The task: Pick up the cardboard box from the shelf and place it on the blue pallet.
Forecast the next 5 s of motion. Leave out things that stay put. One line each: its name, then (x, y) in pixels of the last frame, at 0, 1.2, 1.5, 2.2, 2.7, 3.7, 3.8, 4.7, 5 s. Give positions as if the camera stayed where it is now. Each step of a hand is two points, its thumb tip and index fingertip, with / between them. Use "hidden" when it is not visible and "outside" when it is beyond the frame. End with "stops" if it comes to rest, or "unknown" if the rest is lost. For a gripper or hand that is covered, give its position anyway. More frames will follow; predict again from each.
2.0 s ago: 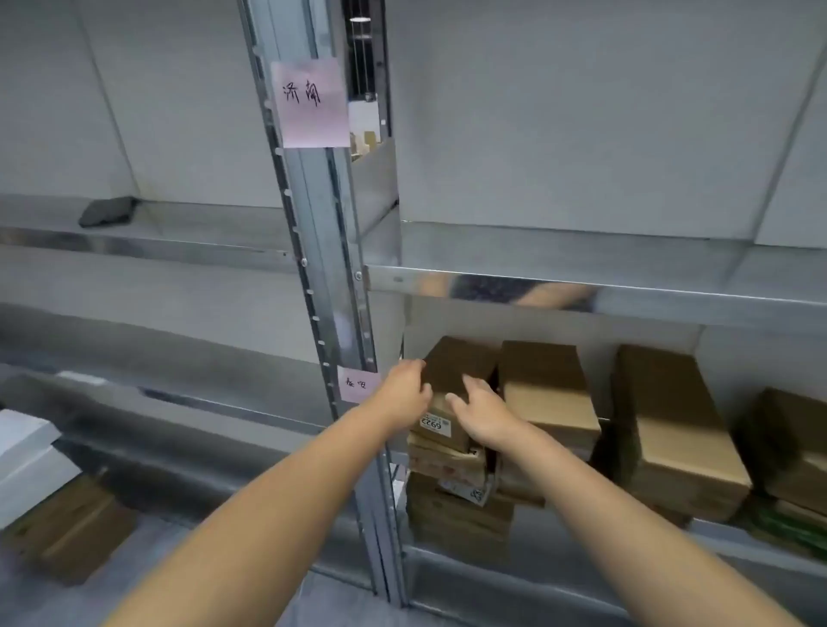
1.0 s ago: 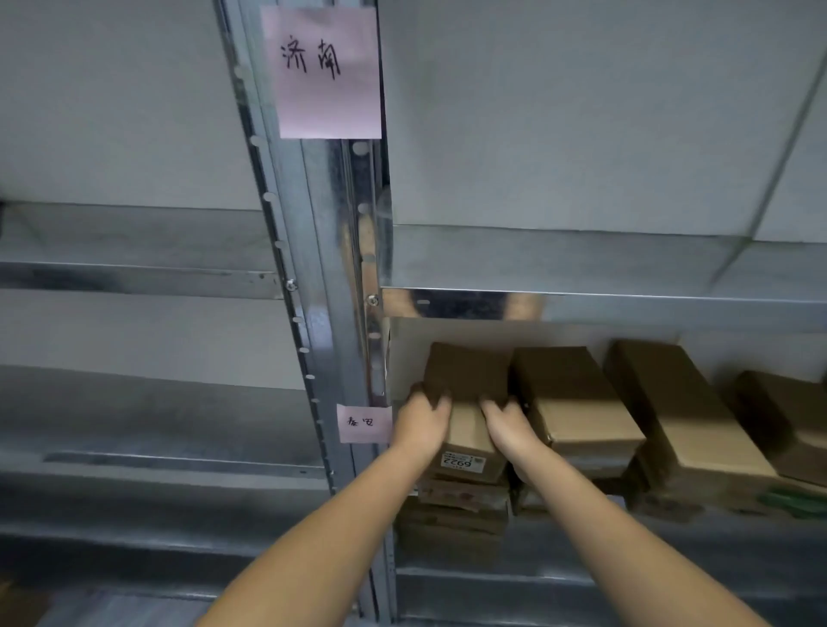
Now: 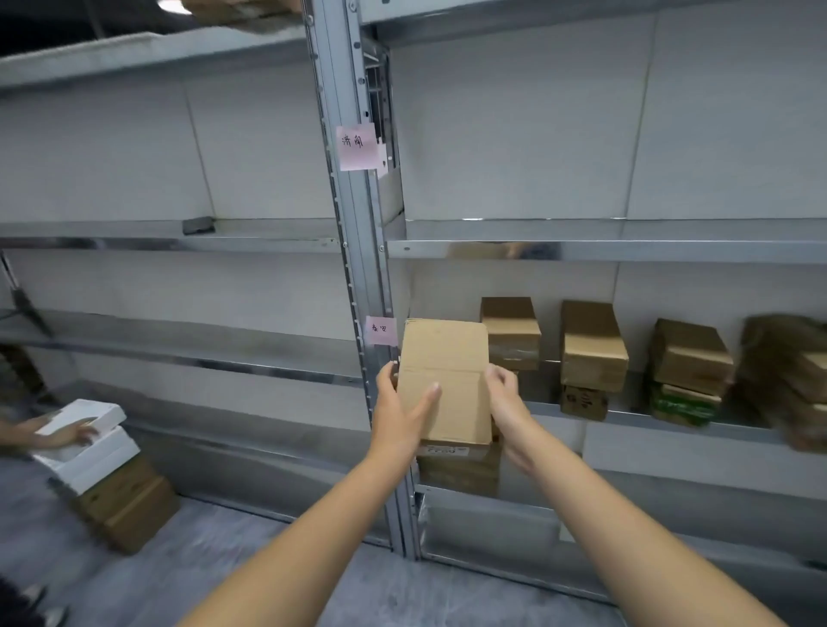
cardboard box with 1-3 sticker: (445, 385) (450, 351) (451, 356) (428, 358) (468, 404) outside outside outside outside
left hand: (438, 382)/(398, 359) (434, 347)/(429, 343) (413, 350)/(411, 338) (386, 360)/(392, 345) (422, 397)/(429, 380) outside outside outside outside
right hand: (491, 365)/(490, 369) (482, 341)/(456, 370) (494, 353)/(476, 362) (469, 354)/(476, 333) (511, 406)/(521, 385) outside unknown

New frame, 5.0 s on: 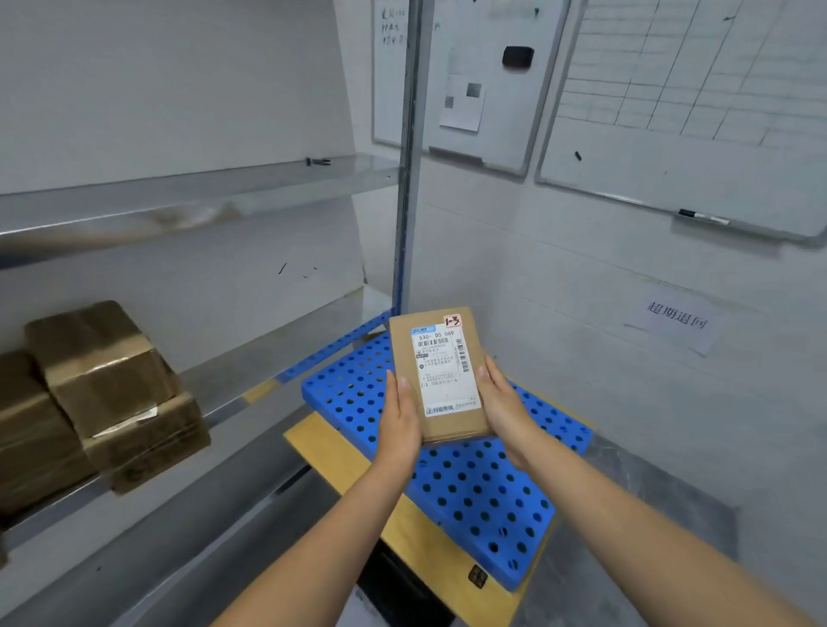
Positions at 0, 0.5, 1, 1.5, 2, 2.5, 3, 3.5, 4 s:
cardboard box with 1-3 sticker: (441, 375) (449, 334) (441, 335) (425, 334) (426, 333) (426, 333) hidden hidden hidden
left hand: (403, 376)/(392, 364) (429, 337)/(409, 340) (428, 334)/(411, 343) (413, 332)/(399, 343) (411, 335)/(397, 343) (334, 386)/(302, 382) unknown
right hand: (480, 364)/(476, 347) (472, 321)/(462, 316) (456, 322)/(446, 322) (436, 321)/(427, 324) (448, 309)/(442, 311) (346, 371)/(327, 358) outside unknown

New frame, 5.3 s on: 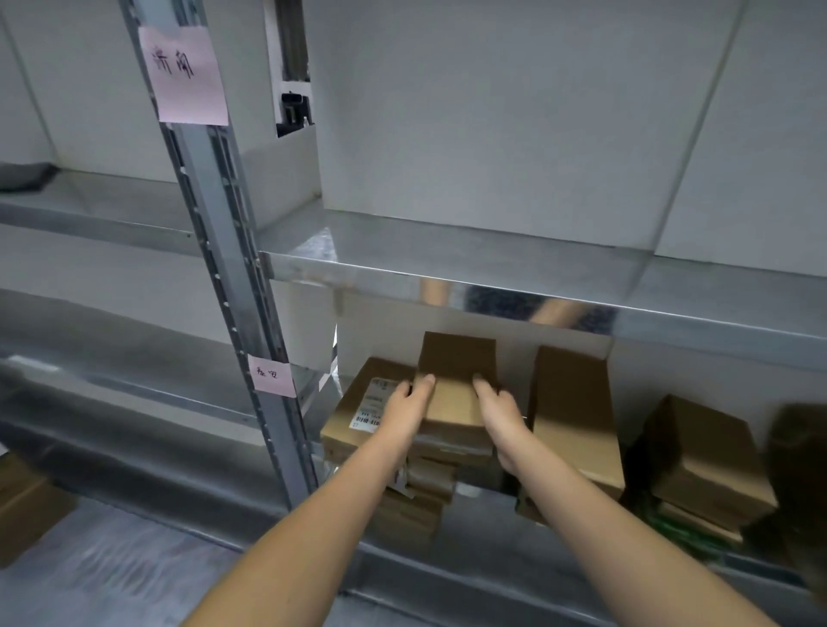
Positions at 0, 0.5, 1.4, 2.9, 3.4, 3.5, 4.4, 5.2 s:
cardboard box with 1-1 sticker: (455, 388) (471, 452) outside outside outside outside hidden hidden
left hand: (430, 373)/(405, 378) (439, 453)/(430, 440) outside unknown
right hand: (477, 374)/(495, 388) (546, 434)/(507, 429) outside outside unknown

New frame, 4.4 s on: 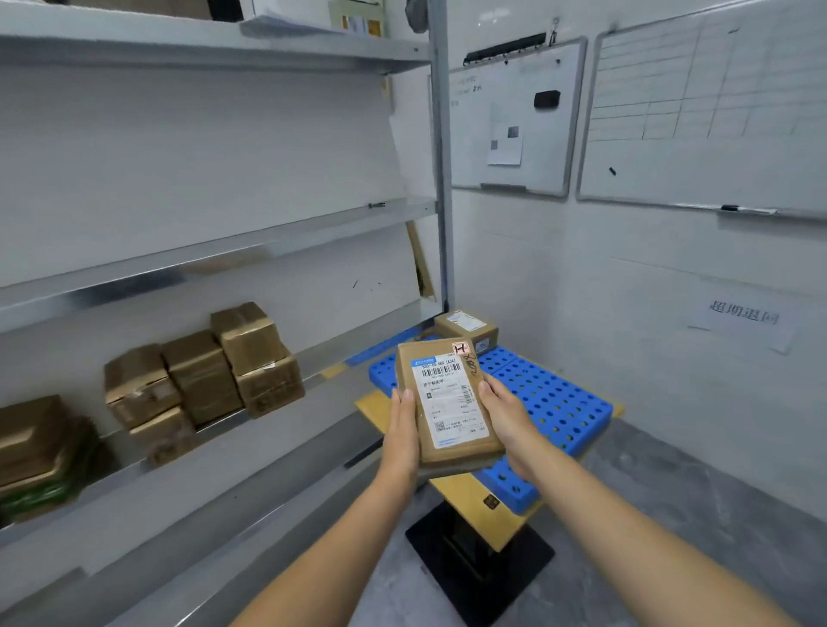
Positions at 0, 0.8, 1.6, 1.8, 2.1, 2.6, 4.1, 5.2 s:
cardboard box with 1-1 sticker: (447, 403) (459, 336) (440, 323) (440, 327) (438, 332) (436, 336) hidden hidden
left hand: (413, 383)/(418, 383) (433, 326)/(430, 336) (426, 313)/(426, 323) (425, 320)/(426, 328) (424, 325)/(424, 334) (429, 328)/(422, 343) (86, 510)/(16, 498) outside
right hand: (482, 382)/(470, 373) (477, 317)/(469, 316) (451, 309)/(447, 307) (449, 313)/(446, 312) (445, 322)/(448, 312) (444, 328)/(445, 318) (114, 449)/(98, 439) outside

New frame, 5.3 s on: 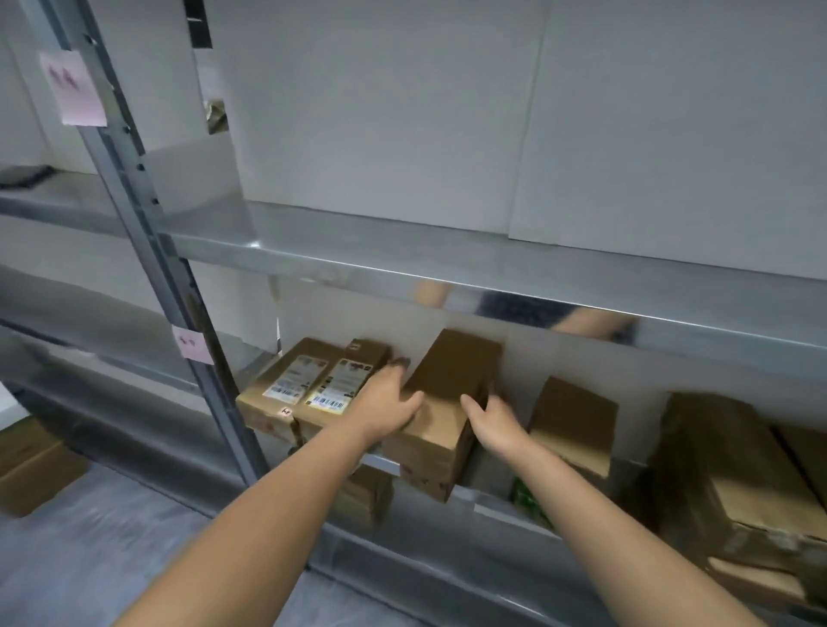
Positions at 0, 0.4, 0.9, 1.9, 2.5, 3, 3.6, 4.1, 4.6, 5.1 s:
long cardboard box marked 7022: (443, 398) (444, 399) (452, 410) outside outside outside outside hidden hidden hidden
left hand: (422, 390)/(406, 362) (436, 372)/(429, 375) (437, 390)/(439, 390) outside/(366, 610) outside outside outside unknown
right hand: (462, 393)/(474, 402) (462, 380)/(466, 398) (471, 391)/(490, 404) outside/(527, 621) outside outside outside unknown

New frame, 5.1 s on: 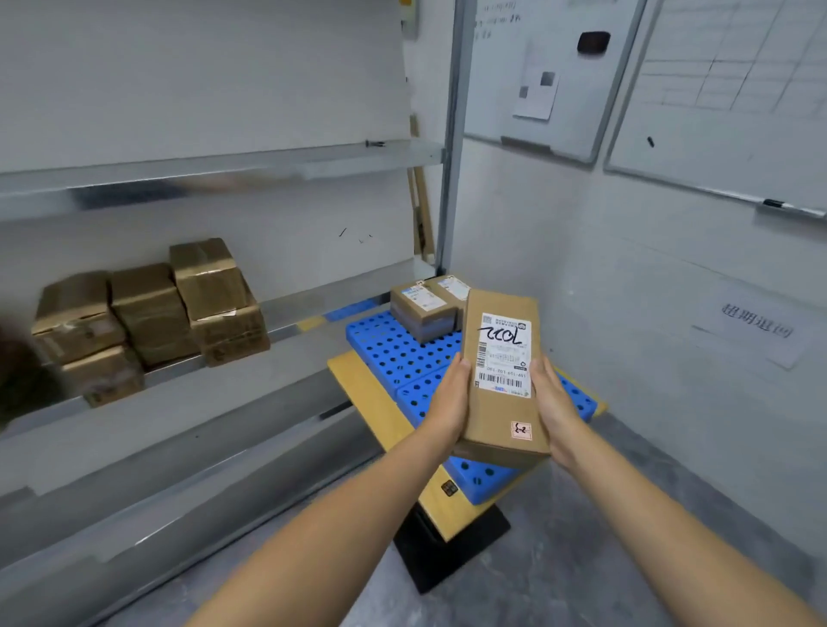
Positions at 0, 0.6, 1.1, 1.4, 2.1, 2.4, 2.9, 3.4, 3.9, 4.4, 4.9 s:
long cardboard box marked 7022: (503, 376) (518, 319) (512, 327) (519, 321) (513, 326) (516, 329) hidden hidden hidden hidden hidden
left hand: (468, 355)/(479, 351) (492, 314)/(491, 311) (489, 327)/(484, 330) (494, 328)/(489, 329) (489, 333)/(477, 339) (477, 311)/(454, 312) (319, 353)/(273, 340) (98, 448)/(9, 445) outside outside outside
right hand: (531, 355)/(522, 346) (531, 308)/(522, 306) (518, 316)/(509, 315) (517, 311)/(509, 310) (511, 317)/(503, 315) (490, 300)/(479, 294) (332, 316)/(312, 303) (136, 387)/(114, 373) (8, 340)/(4, 334) outside outside

